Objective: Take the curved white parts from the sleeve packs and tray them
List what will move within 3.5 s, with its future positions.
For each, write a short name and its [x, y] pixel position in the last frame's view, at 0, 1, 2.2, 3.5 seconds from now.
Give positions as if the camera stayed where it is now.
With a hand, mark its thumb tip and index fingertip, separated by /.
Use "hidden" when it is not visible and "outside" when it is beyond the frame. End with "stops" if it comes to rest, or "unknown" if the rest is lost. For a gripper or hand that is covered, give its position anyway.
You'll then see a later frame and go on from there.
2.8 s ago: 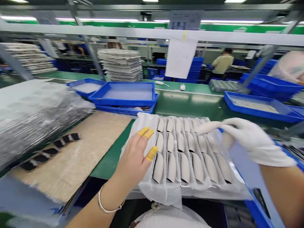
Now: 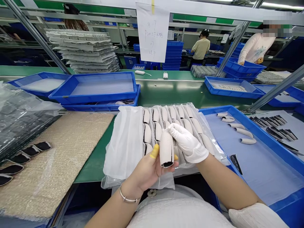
left hand: [159, 144]/[173, 152] [162, 146]/[168, 150] [160, 143]/[166, 147] [158, 146]/[164, 145]

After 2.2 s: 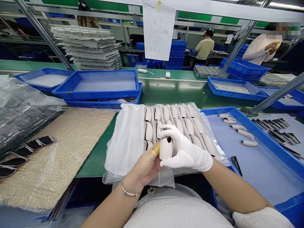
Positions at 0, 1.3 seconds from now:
right hand: [162, 164]/[160, 137] [172, 125]/[167, 126]

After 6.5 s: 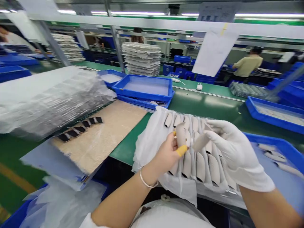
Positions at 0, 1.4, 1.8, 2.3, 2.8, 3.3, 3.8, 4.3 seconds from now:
curved white part with black lining: [200, 142] [196, 154] [197, 156] [201, 154] [199, 158] [198, 156] [198, 157] [199, 160]
left hand: [188, 146]/[185, 135] [199, 159]/[200, 155] [202, 161]/[200, 160] [194, 150]/[206, 162] [194, 152]/[202, 161] [196, 151]/[198, 157] [200, 152]/[196, 155] [196, 147]/[200, 153]
right hand: [209, 133]/[209, 126] [201, 142]/[199, 135] [200, 141]/[198, 143] [209, 135]/[205, 143] [206, 140]/[199, 138] [200, 158]/[206, 130] [192, 174]/[195, 138] [193, 172]/[195, 144]

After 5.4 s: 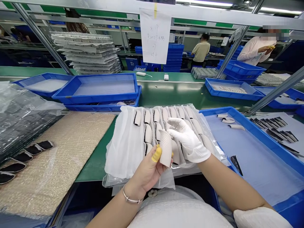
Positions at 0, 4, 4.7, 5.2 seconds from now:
curved white part with black lining: [165, 148] [136, 135] stops
left hand: [161, 147]/[166, 148] [142, 156]/[141, 161] stops

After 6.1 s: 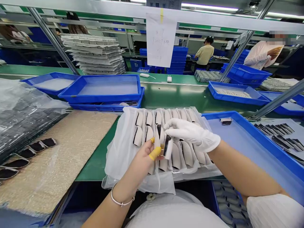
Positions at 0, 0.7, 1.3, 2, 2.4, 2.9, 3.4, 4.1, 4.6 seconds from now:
curved white part with black lining: [164, 143] [166, 152] [164, 151] [161, 149] [166, 152] [166, 150] [167, 151] [165, 149] [162, 151]
left hand: [162, 145]/[162, 139] [169, 153]/[172, 154] [169, 149]/[168, 152] [154, 145]/[166, 148] [161, 150]/[166, 150] [165, 149]/[164, 151] [168, 151]/[162, 152] [162, 147]/[165, 149] [155, 148]/[167, 152]
right hand: [166, 133]/[165, 132] [168, 143]/[167, 137] [161, 165]/[157, 139] [163, 172]/[158, 137] [165, 134]/[167, 120] [165, 137]/[166, 136] [166, 134]/[170, 139] [168, 130]/[170, 139] [166, 136]/[165, 131]

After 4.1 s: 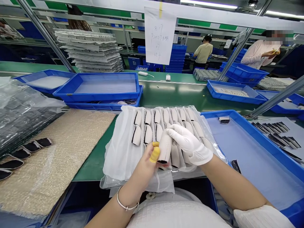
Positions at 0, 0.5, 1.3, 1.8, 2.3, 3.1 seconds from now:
curved white part with black lining: [164, 148] [162, 150] [164, 155] [161, 152] [153, 155] [148, 159]
left hand: [161, 146]/[164, 148] [154, 147]/[167, 151] [154, 151]/[170, 157] [159, 156]/[162, 151] [147, 158]/[148, 160] [105, 162]/[114, 157]
right hand: [167, 129]/[169, 138] [166, 135]/[164, 130] [168, 136]/[163, 138] [153, 138]/[160, 145] [136, 143]/[145, 150] [131, 152]/[135, 152]

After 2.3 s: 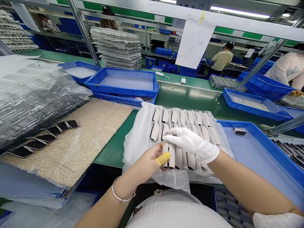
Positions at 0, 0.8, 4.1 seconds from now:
curved white part with black lining: [166, 153] [159, 156] [147, 162]
left hand: [172, 153]/[169, 155] [133, 149]/[137, 146] unknown
right hand: [163, 136]/[169, 144] [149, 145]/[155, 146] unknown

